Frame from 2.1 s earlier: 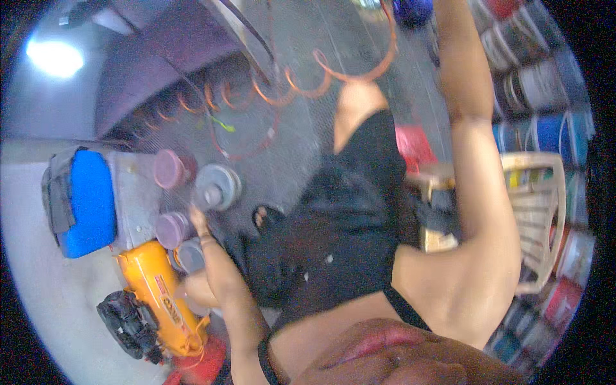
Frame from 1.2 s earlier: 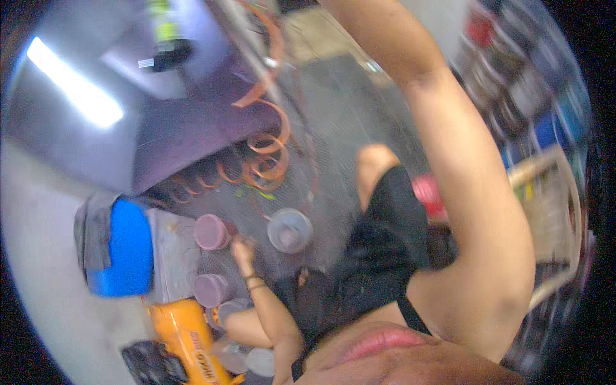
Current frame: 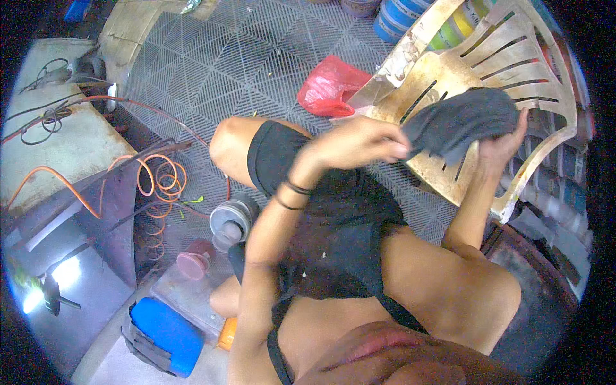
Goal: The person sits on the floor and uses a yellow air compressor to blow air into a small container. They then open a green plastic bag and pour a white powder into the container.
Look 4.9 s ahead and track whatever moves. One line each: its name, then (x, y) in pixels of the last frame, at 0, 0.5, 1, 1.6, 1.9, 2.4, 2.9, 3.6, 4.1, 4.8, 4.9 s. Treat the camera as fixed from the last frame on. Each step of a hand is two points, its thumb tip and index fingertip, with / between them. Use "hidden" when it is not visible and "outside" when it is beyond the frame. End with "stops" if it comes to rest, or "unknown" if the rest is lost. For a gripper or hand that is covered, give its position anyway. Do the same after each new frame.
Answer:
dark grey cloth: (462, 120) (443, 84) (447, 102) (447, 102) (447, 102) (447, 102) (447, 102) hidden hidden hidden hidden
red plastic bag: (331, 87) (333, 79) (261, 118) (168, 261) (176, 262) (146, 272) (131, 167) (223, 263) stops
green plastic bag of powder: hidden hidden hidden hidden hidden hidden (182, 239) (179, 294) (186, 318) (222, 341) (222, 343)
air blow gun with long nozzle: hidden hidden hidden hidden hidden hidden hidden hidden hidden (97, 159) (68, 156)
left hand: (403, 148)/(401, 138) (317, 104)/(316, 102) (233, 148)/(232, 134) (207, 210)/(185, 183) (216, 162)/(198, 139) (159, 228)/(161, 188) (167, 264)/(170, 224) (189, 320)/(165, 283) (200, 334)/(181, 315) (235, 352)/(221, 344) (239, 359)/(220, 345)
right hand: (517, 106)/(501, 90) (467, 74)/(470, 64) (294, 90)/(303, 51) (135, 225)/(143, 206) (110, 261)/(115, 248) (163, 147)/(168, 139) outside unknown

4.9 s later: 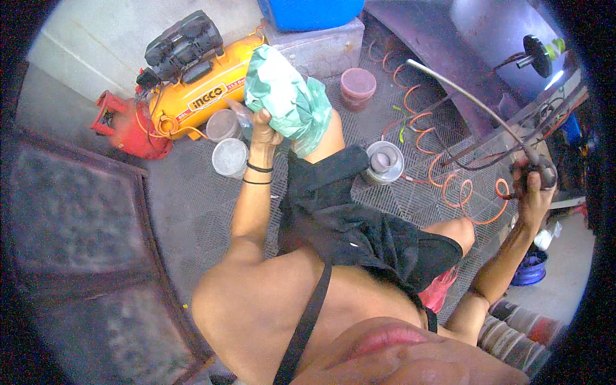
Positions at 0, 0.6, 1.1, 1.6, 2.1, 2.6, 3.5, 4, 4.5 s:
green plastic bag of powder: (287, 98) (278, 92) (294, 95) (310, 125) (288, 94) (297, 88) (279, 75) (300, 92) (308, 104)
air blow gun with long nozzle: (534, 169) (522, 193) (560, 175) (566, 150) (505, 195) (491, 211) (460, 217) (474, 227) (552, 249)
left hand: (262, 112)/(279, 84) (260, 111)/(269, 78) (304, 121)/(264, 69) (301, 136)/(283, 98) (237, 96)/(278, 74) (258, 88)/(289, 74) (265, 81)/(260, 64) (258, 92)/(286, 72) (272, 105)/(305, 91)
right hand: (517, 183)/(524, 167) (512, 199)/(525, 176) (540, 212)/(551, 167) (548, 172)/(550, 139) (515, 187)/(515, 172) (476, 219)/(479, 204) (447, 213)/(457, 202) (467, 225)/(479, 209) (552, 252)/(552, 228)

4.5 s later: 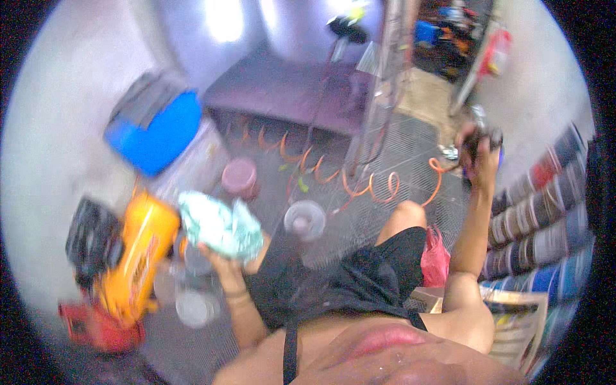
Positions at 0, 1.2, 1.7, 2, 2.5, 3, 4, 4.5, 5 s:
green plastic bag of powder: (221, 226) (247, 233) (248, 241) (245, 253) (249, 258) (252, 262) stops
left hand: (195, 246)/(212, 217) (228, 254)/(241, 227) (239, 255)/(233, 234) (233, 253)/(211, 232) (242, 255)/(236, 243) (245, 254)/(243, 245) (251, 258)/(250, 250) (250, 255)/(255, 241) (252, 260)/(257, 252)
right hand: (481, 142)/(465, 131) (459, 225)/(460, 216) (295, 221)/(282, 209) (262, 242)/(257, 234) (256, 241)/(254, 233) (237, 228)/(237, 211) (246, 222)/(249, 209) (250, 220)/(254, 207) (247, 228)/(251, 208)

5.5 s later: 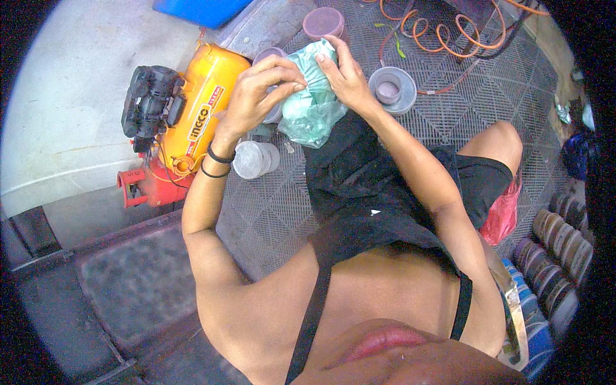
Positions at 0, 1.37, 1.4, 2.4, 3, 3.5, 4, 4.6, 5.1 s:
green plastic bag of powder: (311, 98) (324, 88) (324, 89) (325, 89) (341, 90) (323, 90) (321, 92) (318, 97) (318, 98)
left hand: (298, 87)/(300, 82) (225, 88)/(227, 83) (225, 89)/(227, 84) (228, 100)/(235, 100) (247, 74)/(251, 70) (198, 84)/(188, 77) (317, 101)/(317, 87) (316, 104)/(312, 93) (314, 102)/(311, 90)
right hand: (318, 61)/(329, 37) (336, 91)/(333, 49) (337, 91)/(334, 49) (345, 84)/(343, 41) (360, 86)/(360, 50) (334, 112)/(336, 60) (319, 121)/(330, 69) (327, 95)/(327, 76) (325, 91)/(328, 77)

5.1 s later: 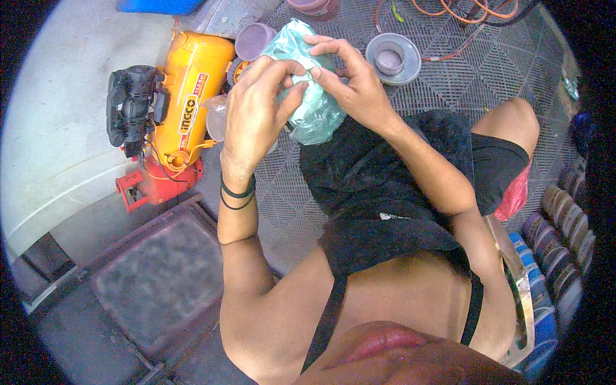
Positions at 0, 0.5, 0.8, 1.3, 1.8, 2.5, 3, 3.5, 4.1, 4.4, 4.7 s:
left hand: (304, 88)/(298, 74) (301, 91)/(301, 75) (292, 92)/(307, 73) (291, 82)/(308, 70) (276, 105)/(285, 90) (299, 91)/(305, 78) (299, 89)/(298, 77) (300, 93)/(297, 78) (299, 95)/(294, 87) (298, 99)/(291, 90) (298, 103)/(292, 92)

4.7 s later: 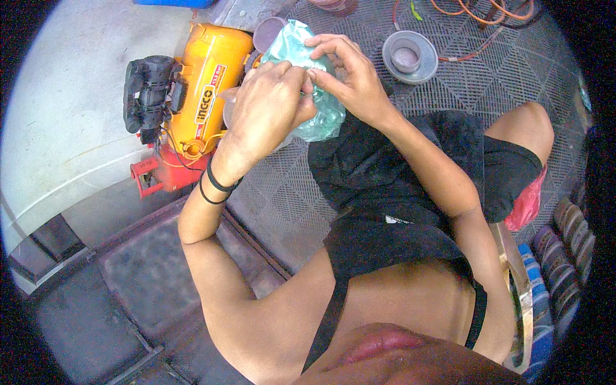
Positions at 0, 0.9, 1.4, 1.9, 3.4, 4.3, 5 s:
green plastic bag of powder: (313, 82) (309, 80) (310, 81) (309, 83) (308, 79) (311, 78) (301, 77)
left hand: (306, 96)/(300, 86) (308, 101)/(305, 86) (304, 100)/(299, 87) (304, 99)/(300, 88) (305, 98)/(305, 83) (309, 85)/(301, 76) (301, 107)/(283, 97)

